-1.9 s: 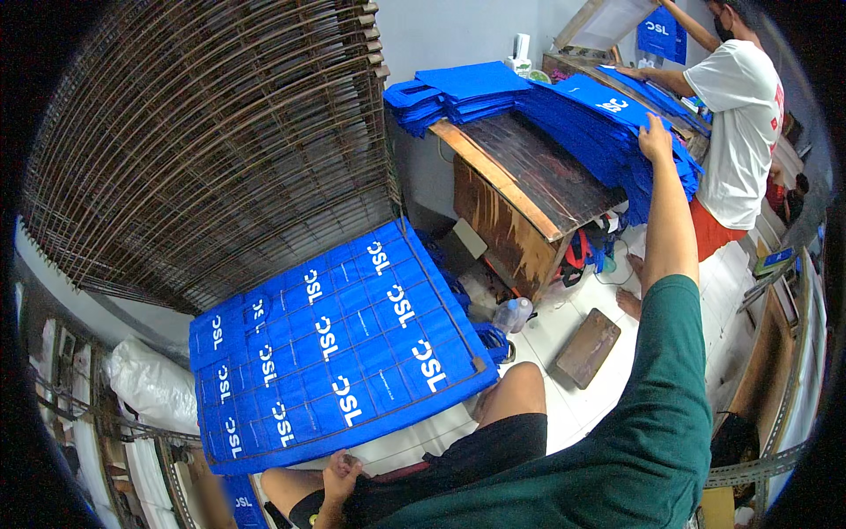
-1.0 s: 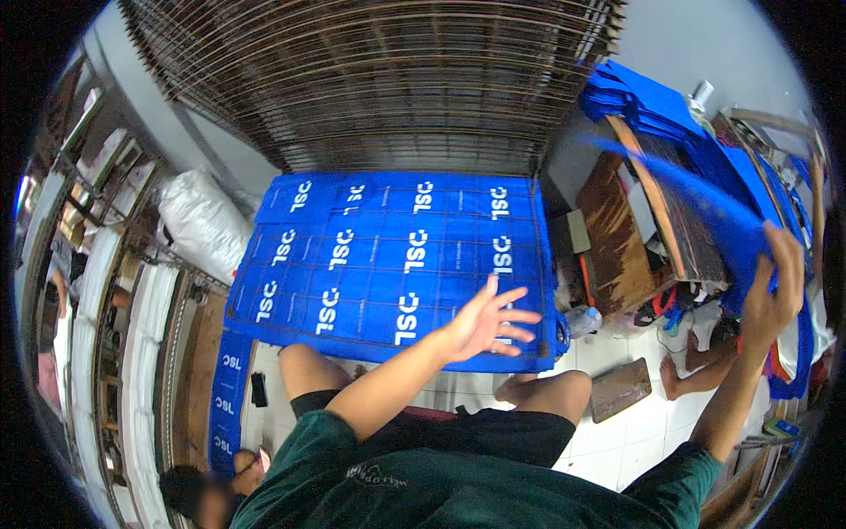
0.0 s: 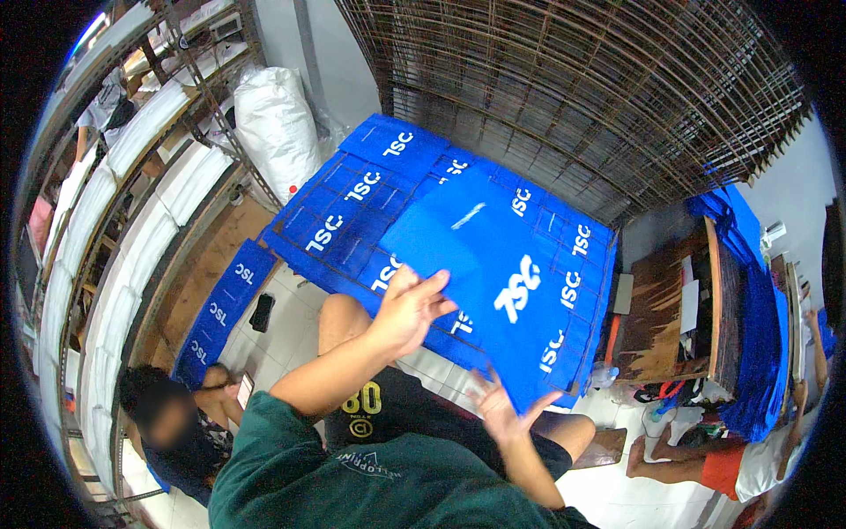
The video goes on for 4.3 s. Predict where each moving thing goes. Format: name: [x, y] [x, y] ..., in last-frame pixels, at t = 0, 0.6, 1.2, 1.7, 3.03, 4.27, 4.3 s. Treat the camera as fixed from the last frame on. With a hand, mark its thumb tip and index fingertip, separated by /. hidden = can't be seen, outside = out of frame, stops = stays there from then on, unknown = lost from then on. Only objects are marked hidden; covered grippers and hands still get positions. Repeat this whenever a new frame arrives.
blue tote bag with white logo: [486, 271] [456, 226] [447, 171] [450, 167] stops
blue tote bag with white logo: hidden hidden hidden hidden [778, 343] [628, 319] [622, 315]
left hand: [446, 272]/[446, 262] [416, 195]/[406, 191] [411, 180]/[389, 174] [414, 182]/[385, 170] [371, 274]/[366, 245] [496, 283]/[522, 305] [499, 279]/[514, 300]
right hand: [564, 393]/[507, 358] [581, 245]/[565, 241] [530, 202]/[549, 201] [529, 205]/[536, 200] [773, 400]/[767, 403] [678, 362]/[681, 357] [672, 358]/[674, 355]

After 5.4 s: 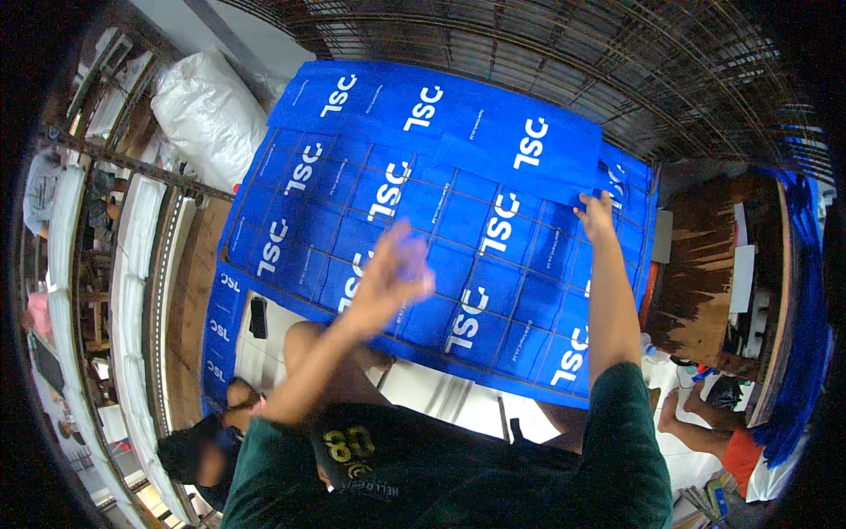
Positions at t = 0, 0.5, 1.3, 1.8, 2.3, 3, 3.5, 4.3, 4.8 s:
left hand: [432, 288]/[405, 226] [445, 370]/[439, 327] [448, 372]/[443, 326] [446, 371]/[441, 325] [443, 373]/[438, 331] [467, 473]/[487, 435] [462, 418]/[464, 387] [453, 417]/[448, 386] [442, 405]/[436, 378]
right hand: [584, 194]/[598, 185] [578, 192]/[602, 182] [581, 201]/[613, 198] [620, 323]/[652, 313] [640, 413]/[659, 419] [635, 400]/[654, 398] [634, 399]/[650, 396] [651, 405]/[660, 400] unknown

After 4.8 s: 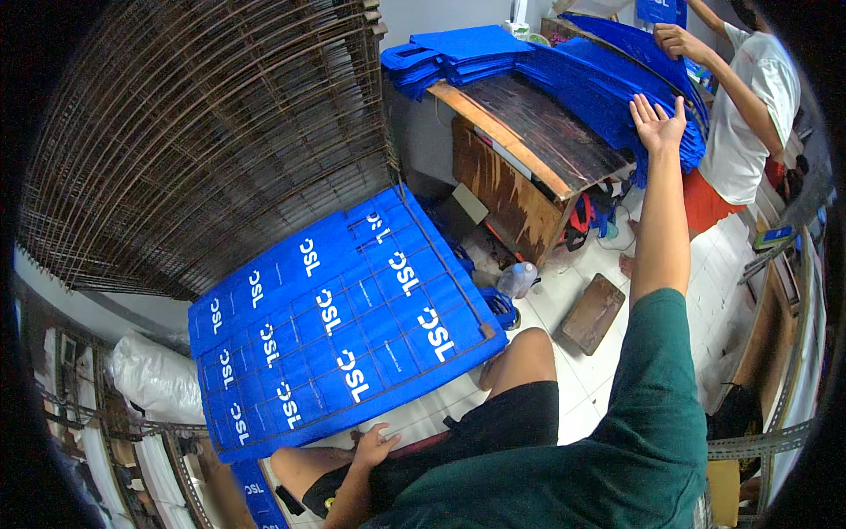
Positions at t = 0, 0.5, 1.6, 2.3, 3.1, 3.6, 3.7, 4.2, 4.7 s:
blue tote bag with white logo: [632, 48] [617, 75] [389, 304] [374, 228] [373, 225] stops
left hand: [400, 439]/[387, 427] [409, 431]/[395, 418] [349, 346]/[351, 322] [347, 269]/[343, 264] [347, 263]/[340, 257] [348, 302]/[337, 292] [359, 346]/[347, 332] [406, 443]/[397, 432] [409, 452]/[397, 438]
right hand: [680, 97]/[655, 105] [658, 86]/[656, 84] [462, 242]/[445, 226] [440, 218]/[446, 208] [442, 218]/[446, 210] [449, 218]/[455, 207] [457, 231]/[463, 217] [542, 312]/[547, 298] [538, 325]/[547, 312]

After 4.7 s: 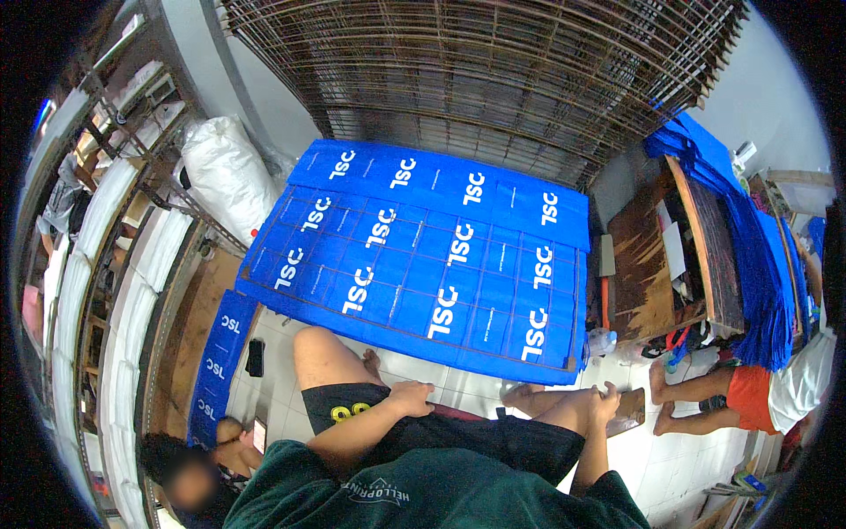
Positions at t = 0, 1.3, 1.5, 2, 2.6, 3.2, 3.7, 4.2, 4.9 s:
left hand: [432, 410]/[429, 391] [441, 418]/[441, 405] [444, 419]/[440, 405] [433, 418]/[440, 406] [437, 415]/[436, 407] [438, 415]/[443, 406] stops
right hand: [595, 390]/[607, 386] [587, 387]/[599, 382] [584, 387]/[596, 381] [584, 386]/[597, 380] [580, 383]/[593, 378] [580, 383]/[593, 378] [580, 382]/[593, 378] [582, 374]/[597, 370] [608, 402]/[591, 381]

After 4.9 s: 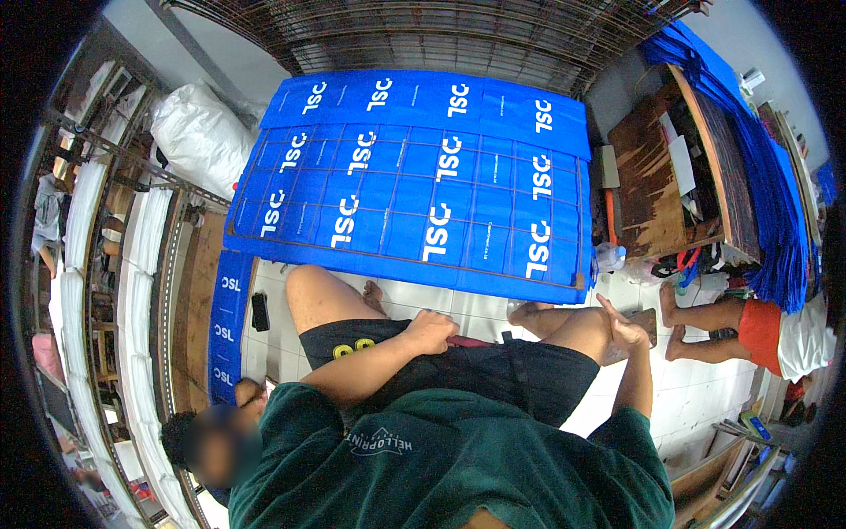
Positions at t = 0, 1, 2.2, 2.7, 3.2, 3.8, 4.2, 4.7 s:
left hand: [444, 343]/[446, 336] [446, 345]/[446, 333] [446, 345]/[441, 338] [445, 344]/[442, 337] [443, 344]/[445, 333] [443, 344]/[449, 334] [449, 343]/[453, 325] [448, 323]/[439, 323]
right hand: [619, 322]/[599, 299] [581, 310]/[594, 302] [580, 308]/[592, 300] [583, 307]/[594, 300] [584, 307]/[595, 301] [583, 307]/[595, 301] [584, 300]/[591, 300] [783, 243]/[780, 237]

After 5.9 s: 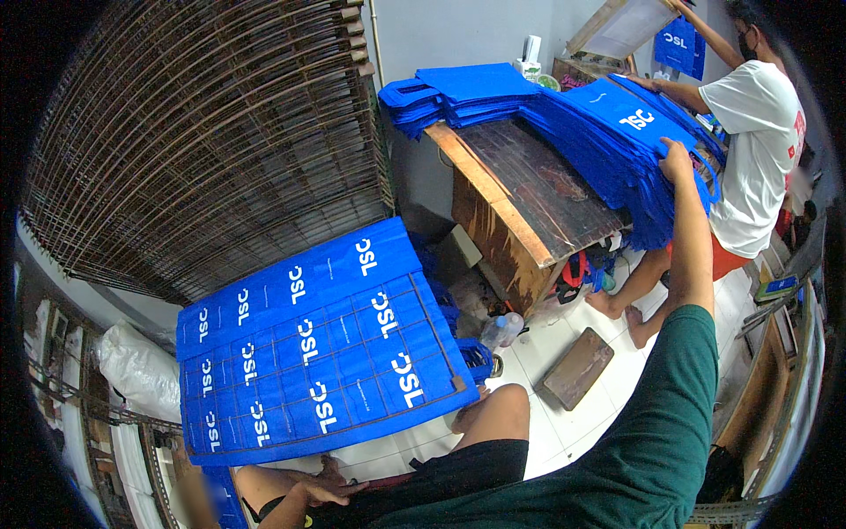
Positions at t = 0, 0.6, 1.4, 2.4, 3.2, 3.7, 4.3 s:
blue tote bag with white logo: [627, 114] [617, 107] [280, 458] [190, 450] [181, 376] [196, 382] [196, 381]
left hand: [355, 494]/[352, 482] [371, 448]/[370, 417] [299, 380]/[304, 368] [179, 417]/[177, 408] [193, 396]/[185, 401] [215, 406]/[213, 404] [215, 406]/[211, 405]
right hand: [666, 161]/[662, 140] [668, 91]/[665, 79] [362, 443]/[312, 430] [295, 428]/[289, 411] [240, 342]/[240, 332] [255, 344]/[251, 335] [262, 344]/[260, 338]

